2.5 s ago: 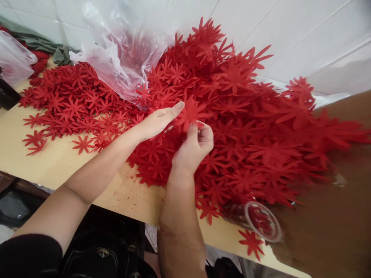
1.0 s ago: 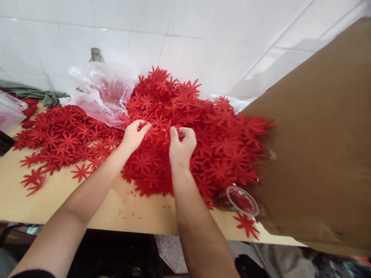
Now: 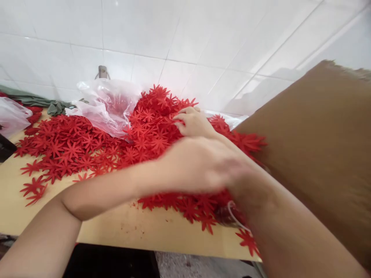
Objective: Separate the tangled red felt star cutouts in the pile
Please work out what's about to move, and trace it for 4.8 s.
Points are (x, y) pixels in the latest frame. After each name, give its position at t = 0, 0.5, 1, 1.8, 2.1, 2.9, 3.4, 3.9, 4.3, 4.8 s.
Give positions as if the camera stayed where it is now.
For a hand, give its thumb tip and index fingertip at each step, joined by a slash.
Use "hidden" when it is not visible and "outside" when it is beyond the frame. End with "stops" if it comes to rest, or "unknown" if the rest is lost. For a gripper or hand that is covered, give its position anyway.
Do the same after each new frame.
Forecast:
red felt star cutout: (105, 175) (105, 175) (105, 175) (101, 164) (163, 130) hidden hidden hidden hidden hidden
red felt star cutout: (82, 178) (82, 178) (82, 178) hidden hidden (171, 143) hidden hidden hidden hidden
small clump of red felt star cutouts: hidden hidden hidden hidden hidden hidden hidden hidden (113, 155) (122, 153)
right hand: (176, 124)/(172, 121) (176, 146)/(174, 146) (145, 199)/(139, 193) (112, 162)/(108, 159) (159, 131)/(156, 130) unknown

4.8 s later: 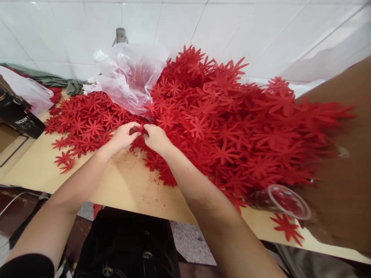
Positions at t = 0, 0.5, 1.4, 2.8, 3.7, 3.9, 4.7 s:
small clump of red felt star cutouts: (141, 130) (249, 71) hidden hidden hidden hidden hidden
left hand: (140, 134)/(142, 128) (139, 149)/(138, 141) (174, 148)/(173, 144) (290, 216)/(272, 182) (285, 210)/(268, 192) (282, 211)/(269, 186) (188, 126)/(210, 112)
right hand: (146, 135)/(142, 132) (238, 81)/(235, 80) (179, 146)/(179, 151) (293, 197)/(287, 195) (314, 189)/(297, 189) (321, 183)/(304, 180) (211, 125)/(187, 117)

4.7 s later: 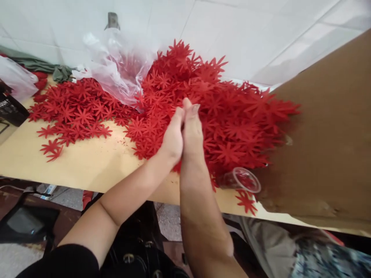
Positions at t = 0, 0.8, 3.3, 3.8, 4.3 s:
tangled stack of red felt star cutouts: (183, 124) (177, 124) (151, 118) (163, 119) (147, 120)
left hand: (173, 115)/(191, 103) (167, 105)/(190, 91) unknown
right hand: (192, 112)/(173, 107) (201, 110)/(188, 85) (161, 114)/(157, 95) (175, 109)/(161, 101) (146, 126)/(151, 109)

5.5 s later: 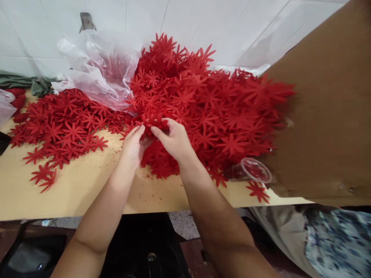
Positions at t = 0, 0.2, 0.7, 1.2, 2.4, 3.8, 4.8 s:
tangled stack of red felt star cutouts: (151, 127) (148, 124) (149, 120) (150, 117) (150, 121) (152, 127) (159, 127)
left hand: (145, 125)/(145, 126) (145, 125)/(142, 127) (139, 127)/(136, 127) (150, 126)/(148, 121) (145, 133)/(144, 126) (151, 128)/(147, 128) (153, 129)/(152, 136)
right hand: (149, 128)/(150, 125) (153, 120)/(153, 129) (157, 118)/(157, 115) (151, 116)/(153, 121) (161, 114)/(163, 118) (157, 130)/(160, 135) (168, 121)/(173, 127)

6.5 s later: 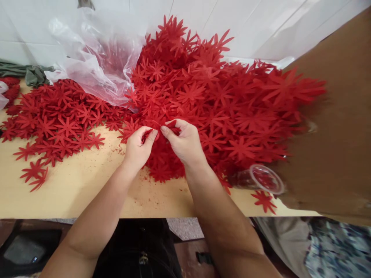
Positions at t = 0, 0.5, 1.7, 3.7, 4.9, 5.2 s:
left hand: (156, 131)/(155, 137) (158, 129)/(155, 129) (156, 130)/(152, 134) (157, 138)/(154, 123) (152, 128)/(152, 129) (151, 127)/(153, 127)
right hand: (157, 127)/(163, 130) (162, 122)/(164, 129) (165, 126)/(168, 127) (178, 89)/(184, 78) (167, 131)/(176, 130) (176, 122)/(179, 131)

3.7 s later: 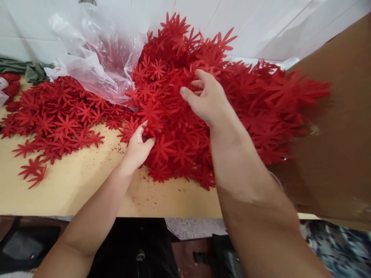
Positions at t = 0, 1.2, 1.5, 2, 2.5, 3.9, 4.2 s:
tangled stack of red felt star cutouts: (152, 124) (162, 128) (164, 128) (166, 130) (164, 127) (173, 128) (170, 124)
left hand: (156, 138)/(154, 123) (152, 128)/(152, 128) (151, 126)/(153, 127) (157, 132)/(161, 139) (154, 136)/(160, 134) (162, 135)/(158, 139) (162, 135)/(159, 124)
right hand: (179, 88)/(186, 77) (167, 131)/(175, 130) (176, 122)/(179, 131) (181, 124)/(179, 132) (170, 134)/(172, 124) (182, 125)/(179, 128) (179, 125)/(178, 134)

